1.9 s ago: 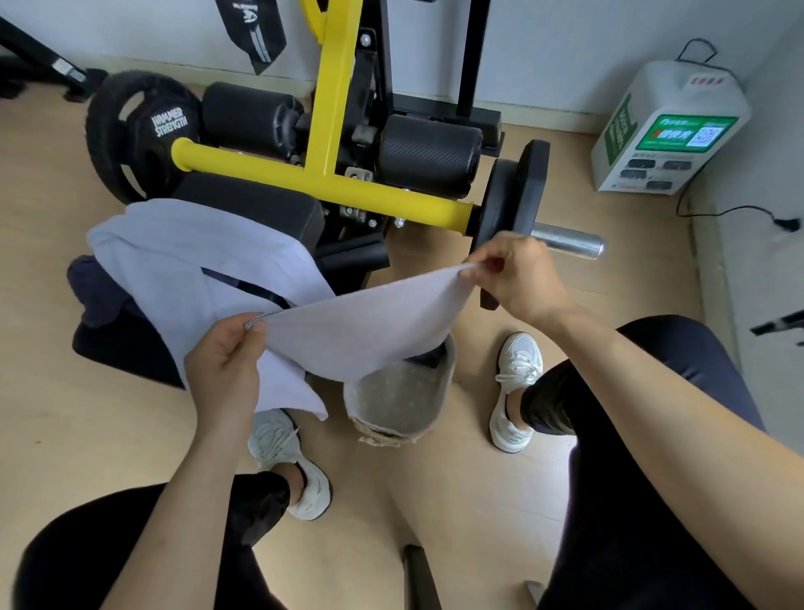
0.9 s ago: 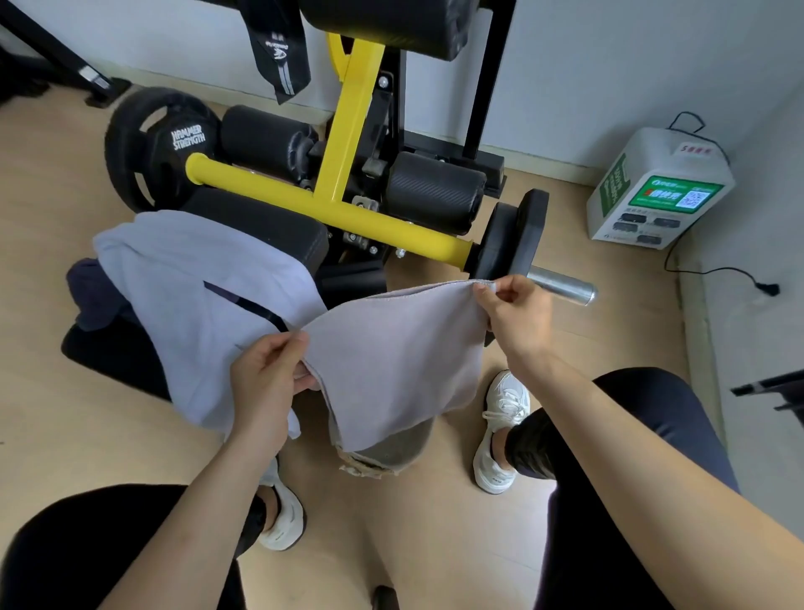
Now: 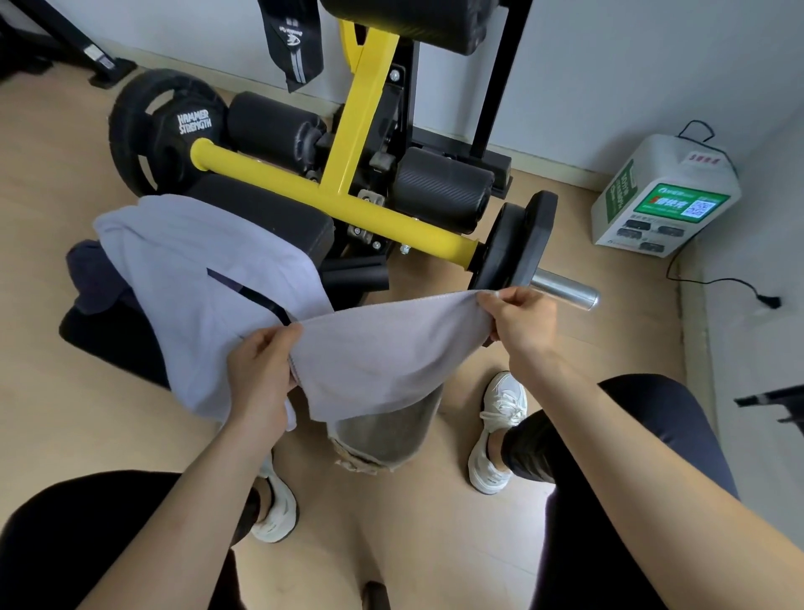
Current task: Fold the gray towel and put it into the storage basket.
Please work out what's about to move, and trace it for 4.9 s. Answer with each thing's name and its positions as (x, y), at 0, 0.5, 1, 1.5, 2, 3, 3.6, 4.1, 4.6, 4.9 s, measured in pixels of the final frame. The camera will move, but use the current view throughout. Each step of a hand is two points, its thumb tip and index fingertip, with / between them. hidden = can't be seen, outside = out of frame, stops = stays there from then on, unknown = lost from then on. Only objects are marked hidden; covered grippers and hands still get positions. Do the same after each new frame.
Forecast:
gray towel: (383, 352) (397, 371) (378, 361) (371, 372) (375, 366) (368, 375) (316, 364) (321, 362) (333, 353) (357, 351)
left hand: (296, 327)/(300, 331) (358, 342)/(361, 336) (390, 361)/(381, 338) (349, 359)/(355, 352) (319, 349)/(323, 339) (350, 343)/(355, 345) (215, 311)/(230, 321) (201, 326)/(214, 332) (215, 322)/(229, 337) (285, 331)/(288, 333)
right hand: (484, 296)/(488, 305) (425, 325)/(430, 337) (401, 367)/(374, 349) (423, 358)/(394, 336) (414, 336)/(415, 329) (397, 379)/(394, 369) (422, 379)/(424, 368) (430, 348)/(447, 344) (446, 325)/(443, 326) (431, 320)/(428, 322)

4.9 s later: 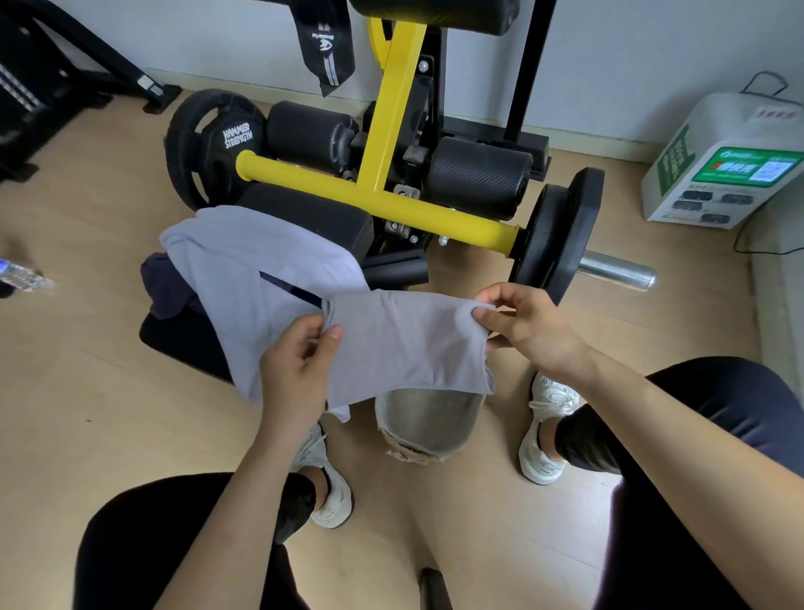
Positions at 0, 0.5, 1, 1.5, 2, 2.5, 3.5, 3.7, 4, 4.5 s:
gray towel: (404, 342) (430, 356) (423, 351) (407, 349) (410, 362) (414, 368) (431, 357) (442, 352) (445, 338) (451, 328)
left hand: (336, 326)/(340, 327) (416, 342)/(415, 336) (414, 340)/(405, 333) (379, 327)/(382, 314) (365, 319)/(372, 325) (410, 341)/(377, 320) (427, 368)/(429, 324) (442, 386)/(436, 328) (444, 395)/(414, 329) (370, 334)/(371, 324)
right hand: (477, 309)/(474, 311) (437, 324)/(433, 320) (451, 324)/(440, 318) (452, 350)/(458, 335) (443, 354)/(456, 322) (437, 350)/(448, 320) (427, 325)/(433, 321) (443, 311)/(455, 311) (467, 294)/(474, 300) (479, 289)/(488, 293)

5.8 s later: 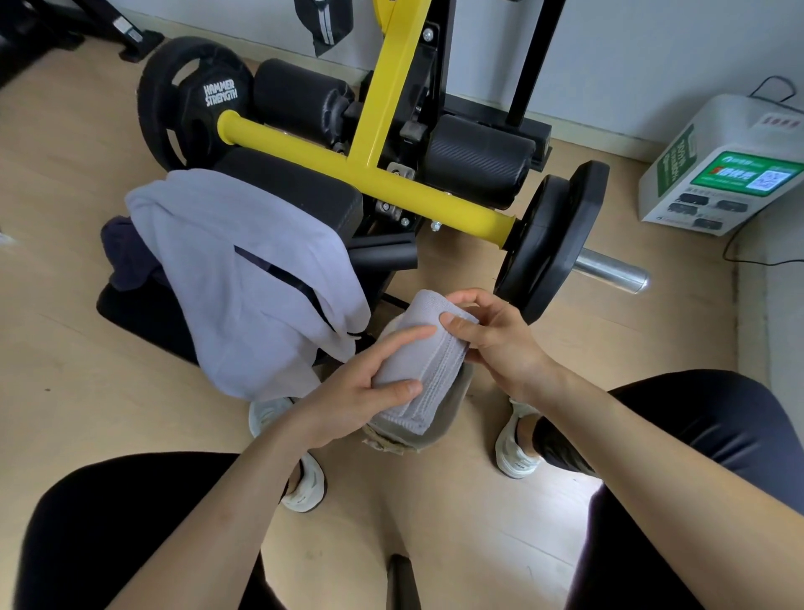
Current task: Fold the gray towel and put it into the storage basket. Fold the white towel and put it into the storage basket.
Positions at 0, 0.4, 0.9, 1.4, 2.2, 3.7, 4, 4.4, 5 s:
gray towel: (425, 361) (430, 405) (410, 374) (415, 369) (414, 370) (414, 385) stops
white towel: (276, 233) (276, 233) (276, 233) (276, 233) (276, 233) (284, 224) (266, 212) (318, 188) (432, 308)
left hand: (420, 383)/(433, 329) (428, 422)/(440, 377) (432, 382)/(406, 362) (439, 372)/(401, 357) (441, 368)/(397, 352) (228, 302)/(201, 287) (235, 301)/(203, 287) (233, 302)/(206, 287) (392, 311)/(389, 280)
right hand: (442, 319)/(444, 307) (442, 368)/(444, 360) (455, 381)/(455, 344) (459, 385)/(459, 347) (459, 388)/(457, 350) (315, 289)/(313, 278) (310, 257)/(303, 249) (350, 136)/(341, 151) (422, 257)/(418, 265)

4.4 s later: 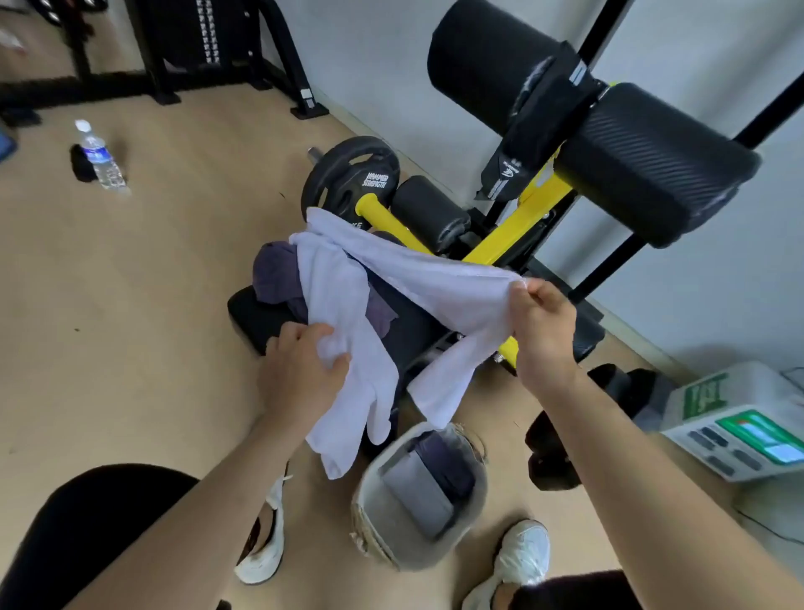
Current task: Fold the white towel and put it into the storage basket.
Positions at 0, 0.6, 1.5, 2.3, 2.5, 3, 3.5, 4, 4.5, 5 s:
white towel: (446, 296) (504, 441) (429, 436) (415, 424) (429, 428) (451, 484) (457, 463) (504, 444) (477, 447) (468, 464)
left hand: (346, 354)/(329, 331) (512, 440)/(509, 409) (459, 393)/(463, 405) (401, 355)/(412, 368) (426, 372)/(437, 378) (494, 446)/(502, 453) (475, 442)/(471, 450) (435, 433)/(428, 441) (476, 395)/(477, 412) (484, 423)/(483, 423)
right hand: (518, 286)/(509, 294) (558, 410)/(550, 414) (526, 469)/(531, 472) (536, 485)/(551, 492) (543, 468)/(551, 471) (501, 456)/(506, 430) (541, 437)/(541, 442) (647, 432)/(651, 437) (585, 433)/(578, 431) (543, 442)/(556, 445)

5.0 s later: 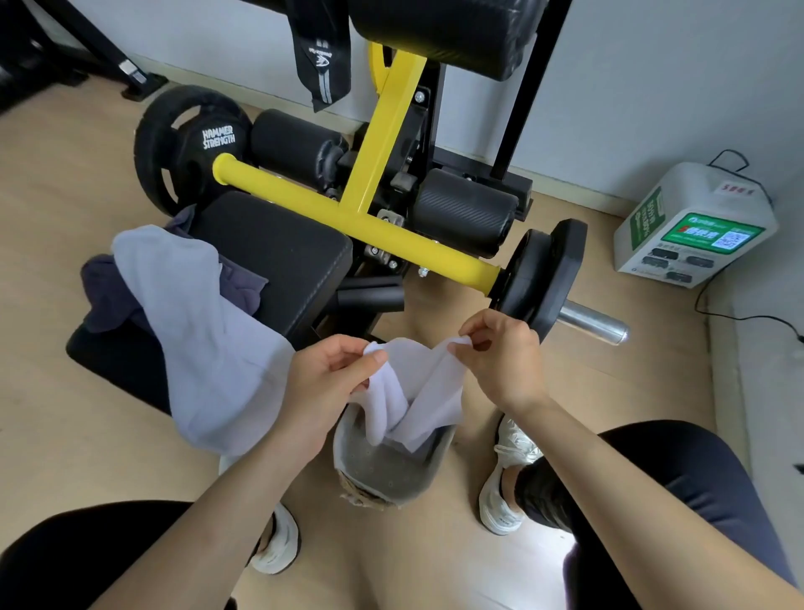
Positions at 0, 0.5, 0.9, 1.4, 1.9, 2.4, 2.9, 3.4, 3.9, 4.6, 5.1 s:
white towel: (412, 390) (403, 410) (398, 406) (399, 412) (377, 408) (359, 367) (388, 357) (406, 347) (419, 370) (417, 368) (415, 351)
left hand: (378, 354)/(378, 354) (395, 366)/(402, 353) (405, 373)/(408, 360) (400, 375)/(401, 367) (371, 355)/(376, 354) (267, 300)/(277, 303) (278, 308)/(281, 304) (285, 313)/(287, 307) (314, 319)/(318, 314) (309, 318)/(313, 316) (331, 328)/(334, 328)
right hand: (454, 343)/(463, 341) (410, 362)/(410, 353) (407, 363)/(403, 359) (401, 364)/(408, 368) (403, 382)/(404, 384) (445, 375)/(450, 366) (497, 314)/(507, 306) (521, 304)/(527, 304) (527, 296)/(529, 303) (530, 297)/(531, 303) (498, 311)/(498, 320)

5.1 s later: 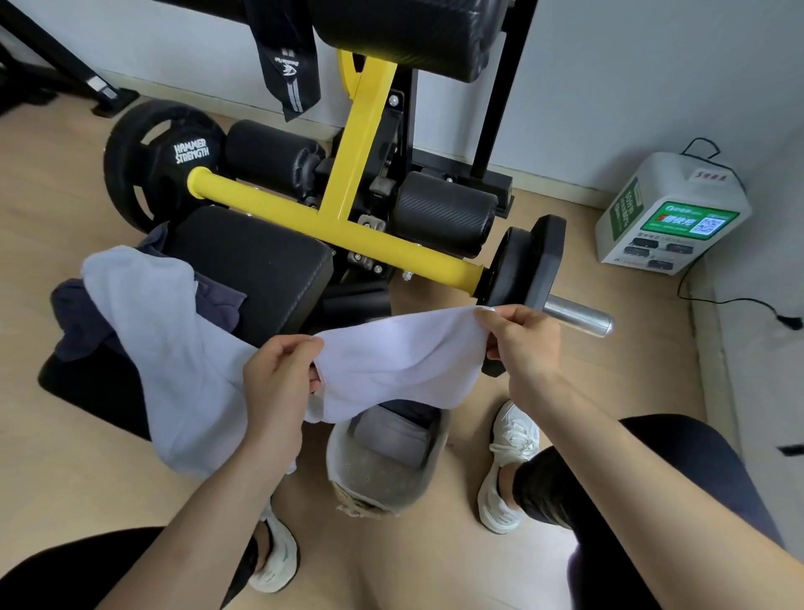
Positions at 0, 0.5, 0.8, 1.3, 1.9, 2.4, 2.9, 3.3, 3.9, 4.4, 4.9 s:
white towel: (400, 358) (389, 404) (378, 389) (371, 398) (388, 388) (405, 413) (359, 381) (345, 360) (391, 365) (391, 379) (380, 363)
left hand: (312, 340)/(316, 340) (379, 363)/(382, 359) (387, 371)/(373, 360) (352, 370)/(353, 362) (352, 398)/(362, 367) (400, 378)/(398, 379) (297, 323)/(306, 324) (237, 318)/(243, 346) (330, 338)/(335, 339) (394, 366)/(384, 354) (368, 356)/(366, 344)
right hand: (481, 312)/(481, 322) (403, 356)/(402, 356) (409, 383)/(381, 362) (411, 389)/(408, 348) (417, 363)/(416, 355) (418, 382)/(410, 363) (416, 421)/(418, 409) (448, 365)/(454, 366) (447, 329)/(445, 334) (408, 360)/(394, 342) (412, 348)/(431, 296)

